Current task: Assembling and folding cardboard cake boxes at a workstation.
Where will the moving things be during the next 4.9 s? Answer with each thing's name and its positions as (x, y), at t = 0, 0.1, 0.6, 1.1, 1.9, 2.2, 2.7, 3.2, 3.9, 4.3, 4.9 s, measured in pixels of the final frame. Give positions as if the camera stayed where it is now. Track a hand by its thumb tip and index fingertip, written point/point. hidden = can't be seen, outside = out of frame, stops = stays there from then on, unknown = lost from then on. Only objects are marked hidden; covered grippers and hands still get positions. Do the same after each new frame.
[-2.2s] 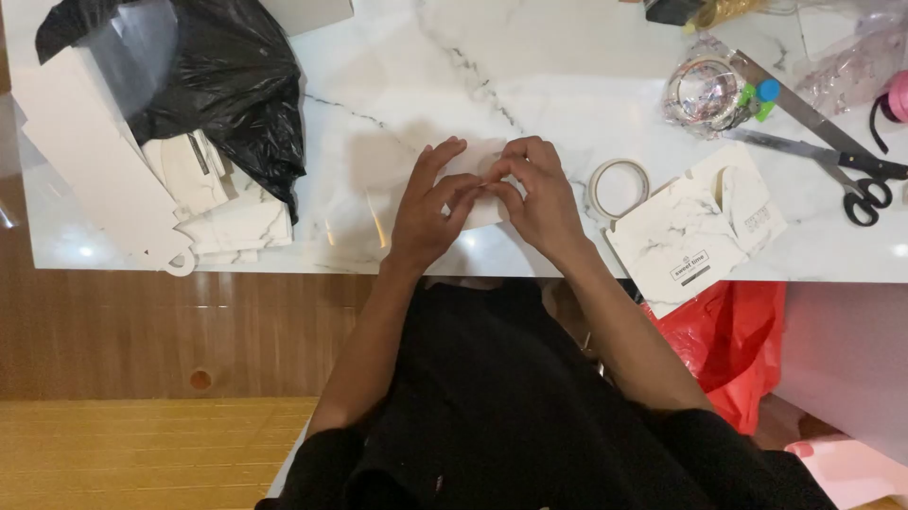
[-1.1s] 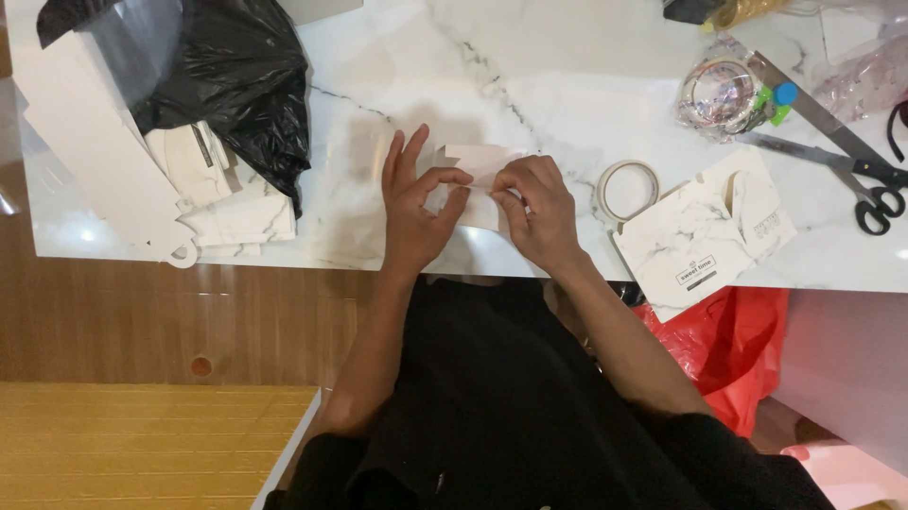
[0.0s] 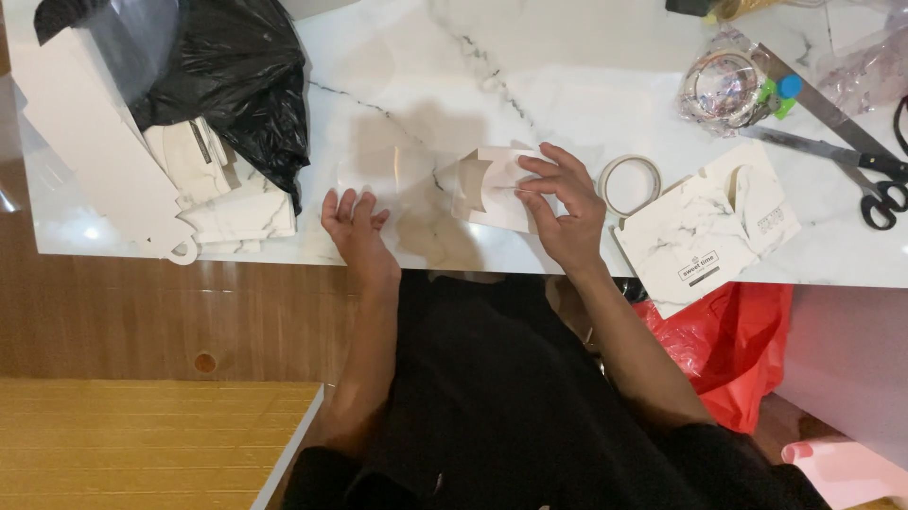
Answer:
white cake box with clear window: (497, 188) (494, 189) (493, 194) (475, 211) (470, 208) (480, 209) (479, 208) (480, 232) (501, 198) (490, 205) (486, 205)
left hand: (365, 197)/(333, 191) (365, 198)/(334, 191) (387, 208)/(380, 186) (401, 184)/(405, 171) (419, 193)/(402, 161) (428, 202)/(419, 161) (354, 201)/(303, 217) (448, 220)/(460, 193) (359, 222)/(378, 248) (387, 208)/(382, 165) (485, 222)/(481, 189)
right hand: (520, 193)/(521, 191) (522, 193)/(523, 191) (549, 192)/(554, 191) (528, 215)/(533, 218) (521, 231)/(516, 239) (540, 215)/(542, 219) (524, 214)/(526, 212) (533, 216)/(536, 217) (561, 201)/(562, 201) (531, 207)/(533, 206) (501, 208)/(496, 208)

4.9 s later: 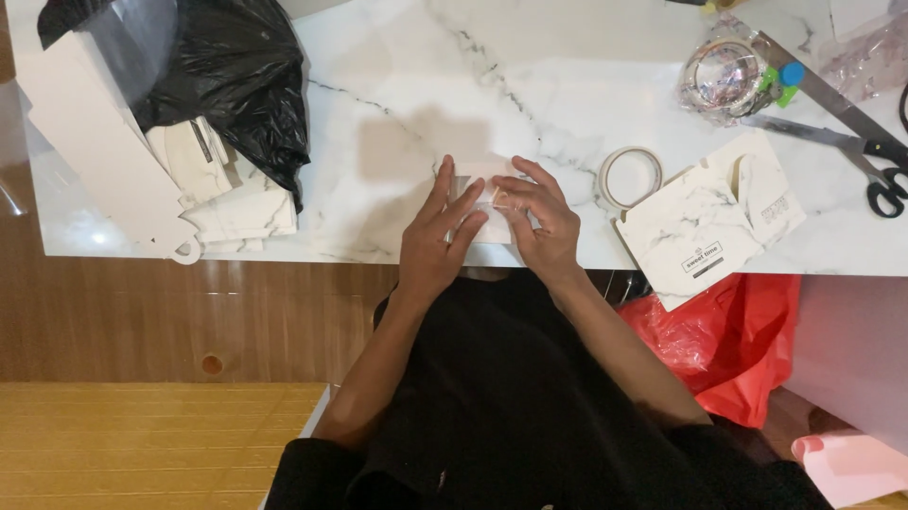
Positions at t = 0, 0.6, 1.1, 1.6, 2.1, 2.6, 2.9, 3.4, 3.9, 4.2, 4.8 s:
white cake box with clear window: (487, 200) (493, 204) (493, 203) (498, 201) (500, 205) (482, 208) (490, 207) (497, 216) (503, 216) stops
left hand: (486, 217)/(481, 184) (486, 209)/(479, 205) (483, 210)/(478, 207) (498, 212)/(493, 207) (459, 190)/(460, 194) (461, 192)/(462, 172) (477, 213)/(476, 187) (485, 262)/(490, 242) (489, 251)/(494, 243) (492, 249)/(498, 240) (489, 256)/(490, 236)
right hand: (502, 202)/(497, 203) (513, 206)/(513, 208) (517, 204)/(523, 208) (513, 206)/(522, 202) (545, 214)/(560, 169) (512, 265)/(527, 164) (489, 263)/(544, 164) (495, 271)/(501, 244) (502, 254)/(504, 242) (508, 256)/(513, 237) (513, 255)/(521, 245)

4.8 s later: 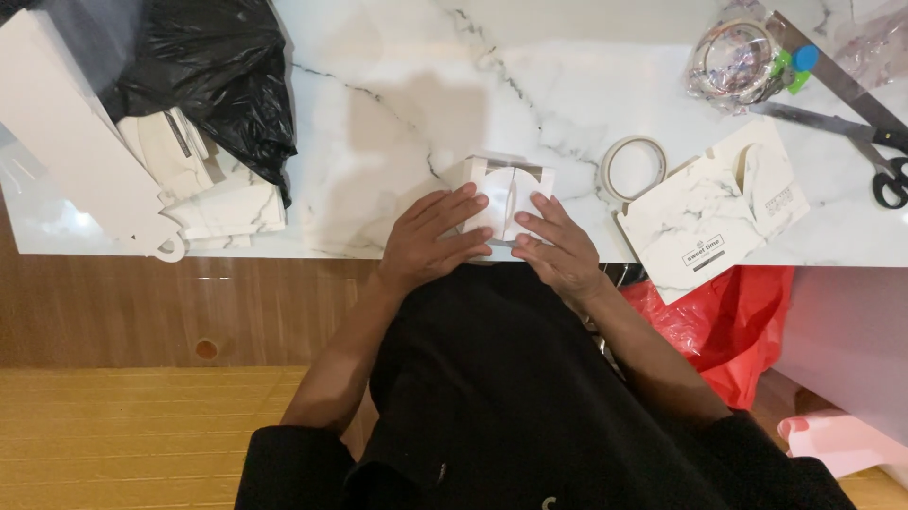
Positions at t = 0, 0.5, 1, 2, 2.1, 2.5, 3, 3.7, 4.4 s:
white cake box with clear window: (508, 204) (507, 199) (504, 200) (511, 197) (512, 198) (513, 198) (501, 187) (479, 150) outside
left hand: (489, 250)/(490, 229) (491, 246)/(489, 220) (493, 162)/(486, 157) (514, 163)/(510, 156) (505, 159)/(507, 156) (500, 149)/(502, 127) (469, 226)/(452, 174) (478, 209)/(414, 131) (482, 2)/outside
right hand: (512, 248)/(521, 238) (513, 241)/(515, 237) (530, 220)/(535, 211) (526, 162)/(521, 154) (531, 161)/(529, 148) (537, 156)/(529, 149) (555, 188)/(541, 166) (528, 195)/(535, 176) (505, 224)/(523, 169)

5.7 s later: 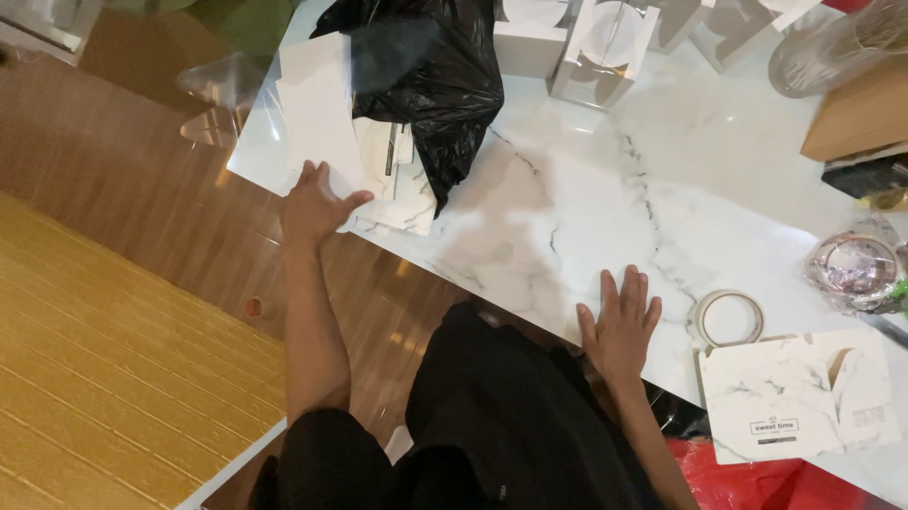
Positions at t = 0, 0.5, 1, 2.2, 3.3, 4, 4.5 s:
flat white cake box blank with handles: (321, 120) (325, 116) (278, 127) (638, 257) (727, 262) (680, 218) (651, 218)
left hand: (372, 197)/(321, 163) (374, 207)/(328, 169) (244, 207)/(242, 189) (520, 269)/(524, 254) (586, 165)/(598, 157) (587, 270)/(562, 281) (575, 265)/(560, 271)
right hand: (580, 306)/(607, 273) (582, 303)/(611, 270) (585, 301)/(612, 268) (595, 309)/(634, 268) (810, 362)/(803, 348) (598, 344)/(569, 342) (618, 322)/(608, 314)

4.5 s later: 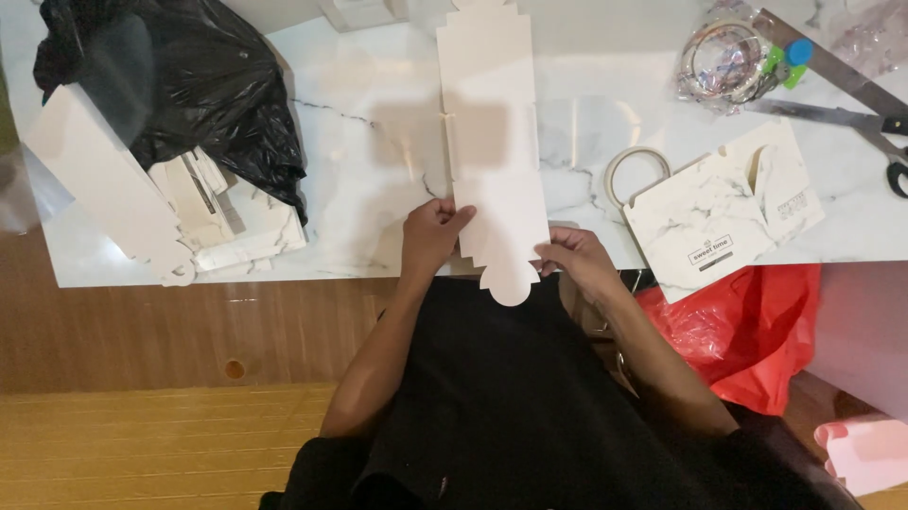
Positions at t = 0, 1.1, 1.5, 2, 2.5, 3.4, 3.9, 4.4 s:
left hand: (472, 207)/(464, 218) (480, 213)/(468, 202) (484, 240)/(472, 187) (491, 260)/(477, 183) (467, 273)/(476, 240) (490, 260)/(473, 241) (489, 241)/(490, 214) (483, 254)/(494, 245)
right hand: (541, 241)/(532, 237) (520, 217)/(542, 183) (522, 221)/(530, 185) (525, 242)/(519, 199) (541, 256)/(537, 234) (520, 254)/(529, 218) (515, 242)/(513, 211) (513, 261)/(513, 227)

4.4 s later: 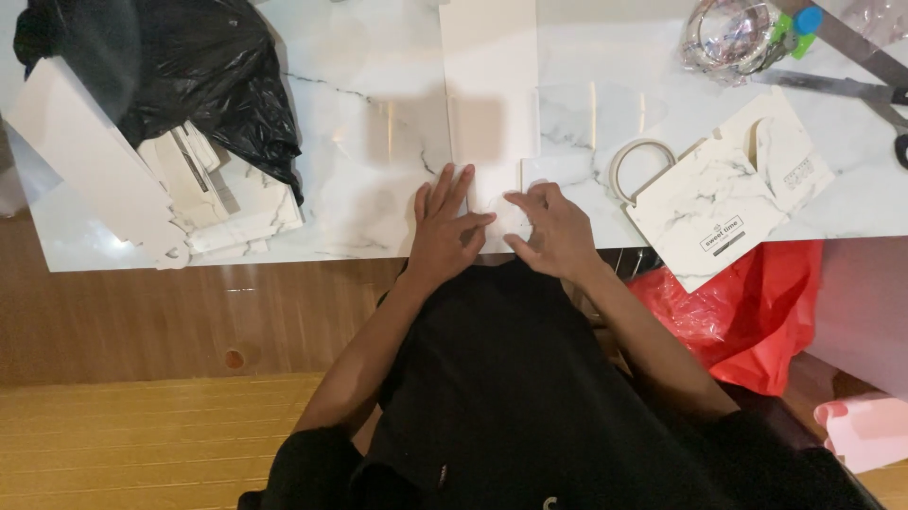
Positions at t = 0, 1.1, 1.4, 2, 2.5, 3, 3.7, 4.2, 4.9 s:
flat white cake box blank with handles: (494, 125) (469, 139) (454, 138) (455, 145) (452, 147) (463, 146) (462, 146) (457, 150) (464, 150)
left hand: (480, 231)/(490, 221) (418, 229)/(425, 213) (412, 228)/(413, 210) (436, 197)/(405, 157) (464, 196)/(441, 149) (444, 173)/(442, 149) (445, 185)/(443, 169) (457, 198)/(437, 162) (446, 196)/(441, 162)
right hand: (511, 237)/(510, 202) (457, 206)/(473, 209) (444, 209)/(456, 209) (464, 200)/(443, 160) (478, 198)/(462, 164) (539, 215)/(529, 199) (512, 177)/(516, 147) (482, 191)/(487, 156) (503, 165)/(495, 133)

